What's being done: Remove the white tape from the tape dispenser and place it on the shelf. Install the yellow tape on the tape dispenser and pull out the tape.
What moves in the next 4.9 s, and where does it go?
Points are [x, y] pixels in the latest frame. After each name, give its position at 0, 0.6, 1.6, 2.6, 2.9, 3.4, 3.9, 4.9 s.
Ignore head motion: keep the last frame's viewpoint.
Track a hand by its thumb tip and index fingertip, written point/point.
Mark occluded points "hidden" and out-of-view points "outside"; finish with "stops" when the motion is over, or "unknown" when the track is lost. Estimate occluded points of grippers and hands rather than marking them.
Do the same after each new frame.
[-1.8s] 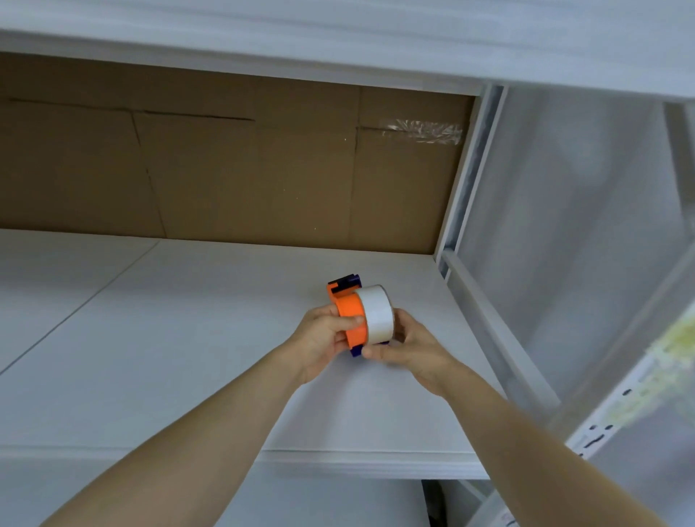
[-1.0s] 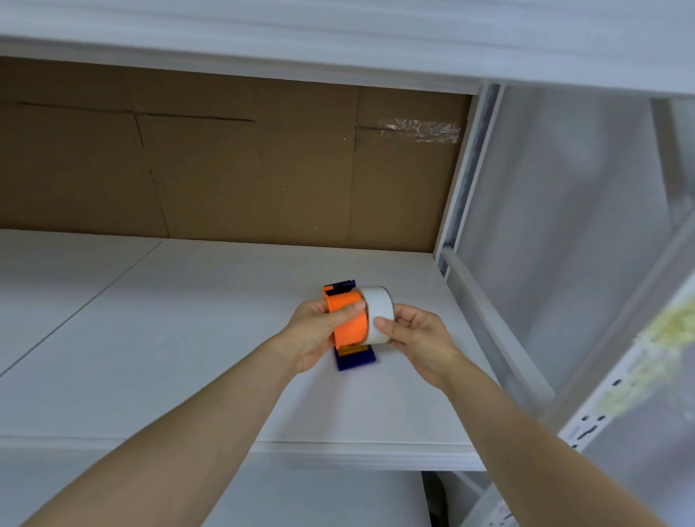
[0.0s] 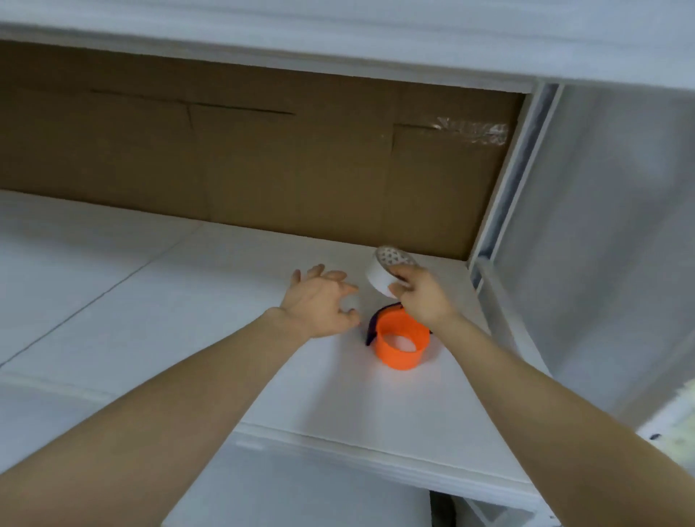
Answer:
white tape roll: [391, 271] [110, 253] outside outside outside outside outside hidden
yellow tape roll with green-printed core: hidden outside outside outside outside outside outside [266, 442]
left hand: [356, 313]/[358, 286] [14, 301]/[33, 269] outside outside outside outside outside [222, 347]/[261, 331]
right hand: [392, 287]/[385, 270] [115, 268]/[108, 253] outside outside outside outside outside [228, 465]/[269, 446]

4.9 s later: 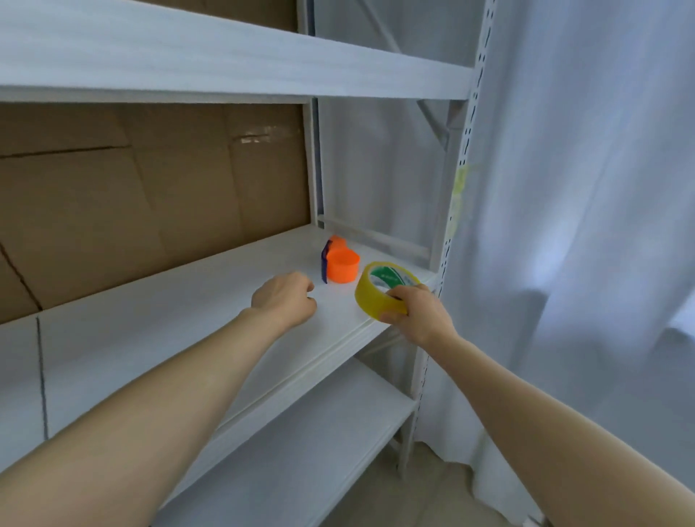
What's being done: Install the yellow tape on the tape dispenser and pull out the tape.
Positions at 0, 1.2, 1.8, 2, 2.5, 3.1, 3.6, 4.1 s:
orange and blue tape dispenser: [340, 262] [341, 265] [333, 281] [331, 284] [336, 285] [341, 290] [343, 289] [339, 270]
yellow tape roll with green-printed core: [387, 290] [374, 234] [348, 230] [340, 238] [342, 249] [339, 259] [339, 265] [348, 280]
left hand: [304, 298]/[308, 282] [329, 258]/[336, 254] [349, 269]/[326, 275] [346, 271]/[325, 278] [337, 277]/[323, 277] [336, 255]/[330, 274] [333, 261]/[333, 271] [335, 272]/[311, 268]
right hand: [381, 313]/[383, 299] [377, 231]/[379, 231] [353, 225]/[355, 229] [345, 231]/[347, 236] [348, 243]/[342, 245] [353, 267]/[337, 261] [350, 268]/[329, 261] [364, 270]/[344, 260]

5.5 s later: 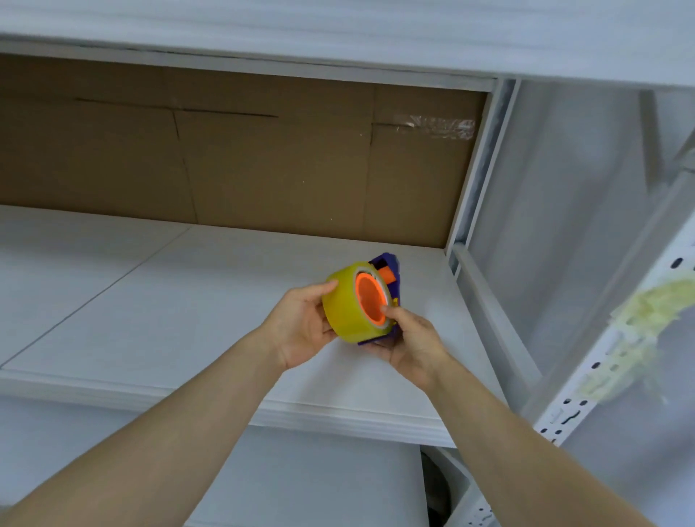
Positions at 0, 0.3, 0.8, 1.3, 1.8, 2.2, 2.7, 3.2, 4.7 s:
orange and blue tape dispenser: [378, 296] [352, 279] [342, 283] [337, 284] [339, 286] [340, 332] [349, 343] [345, 339] [350, 305]
yellow tape roll with green-printed core: [357, 302] [357, 306] [351, 313] [344, 312] [347, 318] [350, 327] [347, 340] [345, 334] [345, 331]
left hand: [340, 280]/[358, 285] [362, 311]/[370, 294] [352, 300]/[358, 298] [346, 301]/[353, 296] [354, 311]/[359, 301] [370, 320]/[368, 310] [361, 325]/[364, 331] [360, 320]/[366, 324] [359, 308]/[353, 333]
right hand: [376, 307]/[370, 305] [388, 287]/[377, 290] [358, 323]/[361, 301] [349, 319]/[356, 302] [357, 300]/[355, 297] [360, 290]/[357, 279] [386, 251]/[382, 259] [362, 292]/[363, 298] [404, 248]/[397, 252]

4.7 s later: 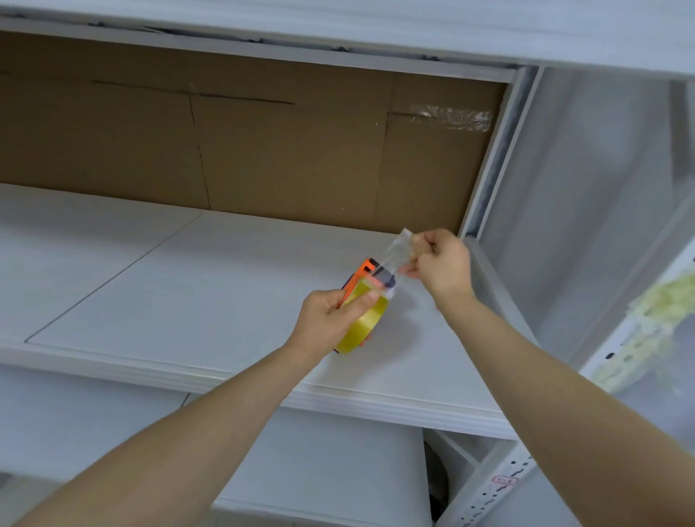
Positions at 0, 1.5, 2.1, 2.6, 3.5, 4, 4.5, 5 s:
orange and blue tape dispenser: [367, 291] [357, 307] [356, 311] [360, 310] [361, 312] stops
yellow tape roll with green-printed core: [362, 316] [333, 330] [332, 337] [337, 338] [340, 337] [337, 336] [331, 336] [330, 338]
left hand: [376, 294]/[370, 319] [353, 321]/[350, 320] [346, 284]/[334, 307] [350, 282]/[334, 307] [358, 287]/[345, 307] [356, 289]/[336, 313] [373, 305]/[339, 322] [365, 307]/[342, 314]
right hand: [421, 237]/[414, 241] [374, 268]/[386, 267] [357, 265]/[383, 265] [373, 279]/[388, 266] [379, 274]/[395, 267] [369, 273]/[389, 265] [375, 289]/[378, 265] [366, 284]/[376, 263]

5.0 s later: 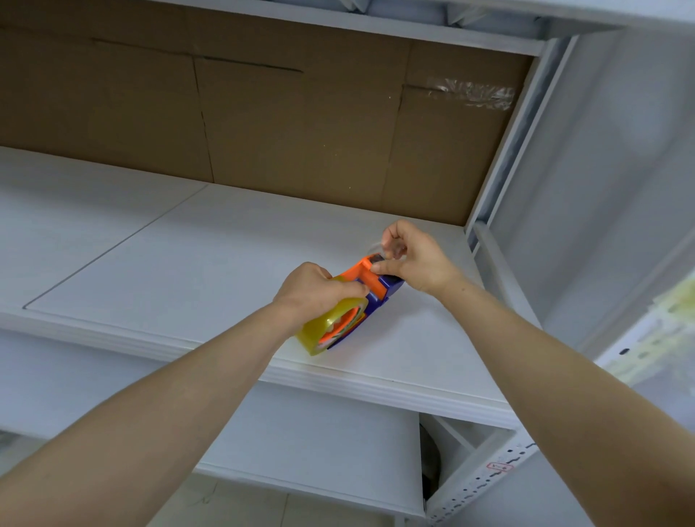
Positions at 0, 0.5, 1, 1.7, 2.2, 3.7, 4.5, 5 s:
left hand: [369, 289]/[345, 295] [372, 287]/[346, 299] [368, 284]/[343, 298] [366, 287]/[345, 301] [361, 284]/[346, 299] [342, 279]/[331, 299] [346, 276]/[334, 297] [350, 278]/[339, 299]
right hand: [371, 265]/[383, 244] [380, 277]/[389, 253] [384, 255]/[390, 263] [390, 243]/[399, 250] [391, 236]/[401, 245] [376, 280]/[378, 284] [380, 249]/[375, 261] [379, 244]/[373, 257]

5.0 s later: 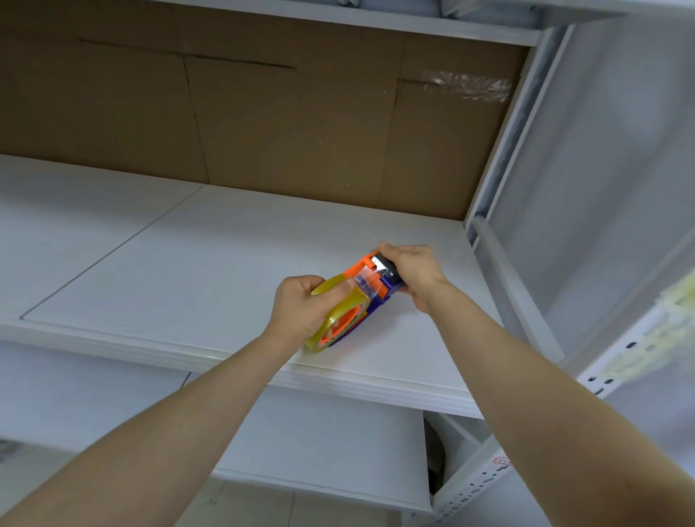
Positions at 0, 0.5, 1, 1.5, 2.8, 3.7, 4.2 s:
orange and blue tape dispenser: [362, 291] [348, 285] [342, 261] [148, 238] outside outside outside
yellow tape roll with green-printed core: [336, 314] [329, 309] [337, 283] [149, 263] outside outside outside
left hand: [351, 278]/[341, 300] [321, 261]/[320, 284] [323, 249]/[317, 275] [113, 235]/[118, 264] outside outside outside
right hand: [378, 242]/[373, 256] [366, 269]/[365, 274] [351, 278]/[354, 272] [174, 245]/[189, 251] outside outside outside

